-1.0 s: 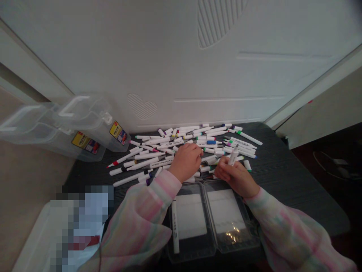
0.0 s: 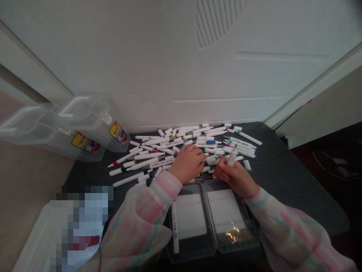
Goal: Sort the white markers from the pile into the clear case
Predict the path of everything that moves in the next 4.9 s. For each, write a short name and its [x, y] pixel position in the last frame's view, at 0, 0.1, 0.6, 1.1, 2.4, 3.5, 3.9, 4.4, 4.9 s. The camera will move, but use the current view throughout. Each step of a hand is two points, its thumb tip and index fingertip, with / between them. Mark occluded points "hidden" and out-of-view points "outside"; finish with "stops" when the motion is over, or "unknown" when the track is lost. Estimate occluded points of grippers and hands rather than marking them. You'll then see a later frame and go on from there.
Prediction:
left hand: [205, 163]/[206, 162] [204, 161]/[205, 160] [181, 144]/[181, 142] [165, 140]/[169, 139] [175, 142]/[173, 139] [177, 141]/[172, 141] [166, 137]/[168, 136] [152, 134]/[157, 133] [144, 137]/[149, 137]

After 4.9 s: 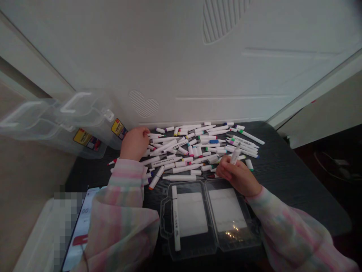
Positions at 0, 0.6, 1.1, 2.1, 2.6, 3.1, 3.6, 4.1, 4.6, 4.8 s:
left hand: [146, 134]/[150, 134] [153, 139]/[155, 137] [154, 139]/[155, 137] [156, 138]/[156, 141] [160, 136]/[158, 141] [161, 136]/[158, 143] [160, 135]/[158, 140] [162, 135]/[157, 142] stops

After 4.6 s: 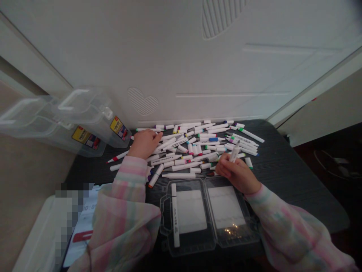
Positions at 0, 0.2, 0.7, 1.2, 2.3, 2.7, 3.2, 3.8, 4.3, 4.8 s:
left hand: [162, 134]/[158, 140] [162, 134]/[158, 141] [162, 134]/[159, 141] [162, 134]/[159, 140] [165, 136]/[166, 133] [167, 137]/[169, 135] [144, 129]/[147, 127] [143, 138]/[147, 136] [147, 138]/[150, 134] [159, 130]/[159, 124]

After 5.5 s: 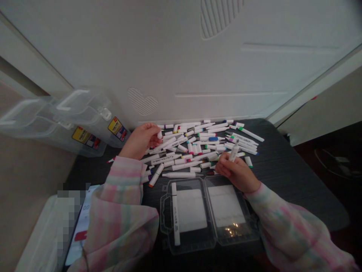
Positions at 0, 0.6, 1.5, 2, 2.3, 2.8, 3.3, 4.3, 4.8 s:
uncapped white marker: hidden hidden [179, 141] [179, 141] [179, 141] [179, 141] [181, 138] [186, 134] [177, 139]
left hand: [162, 131]/[159, 132] [152, 134]/[149, 136] [166, 145]/[165, 142] [163, 138]/[166, 136] [171, 140]/[169, 141] [173, 145]/[174, 140] [177, 141]/[180, 133] [183, 138]/[181, 134] [169, 143]/[172, 138]

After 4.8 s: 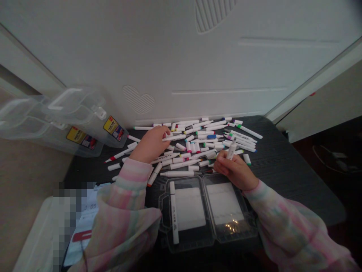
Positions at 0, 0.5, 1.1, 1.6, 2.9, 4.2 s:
left hand: [167, 142]/[170, 137] [168, 143]/[169, 141] [166, 156]/[167, 157] [167, 154]/[167, 154] [164, 152]/[162, 154] [175, 170]/[176, 158]

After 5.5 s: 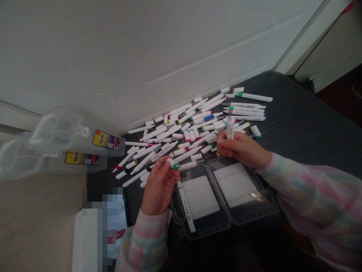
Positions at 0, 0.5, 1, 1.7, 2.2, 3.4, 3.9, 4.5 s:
white cap with green end: [173, 164] [173, 164] [173, 163] [172, 164] [172, 163] [156, 179] hidden hidden
left hand: [170, 163]/[169, 158] [170, 163]/[170, 158] [170, 164]/[169, 158] [172, 167]/[169, 158] [171, 165]/[169, 159] [156, 180]/[155, 170] [154, 172]/[145, 157] [149, 168]/[151, 162]

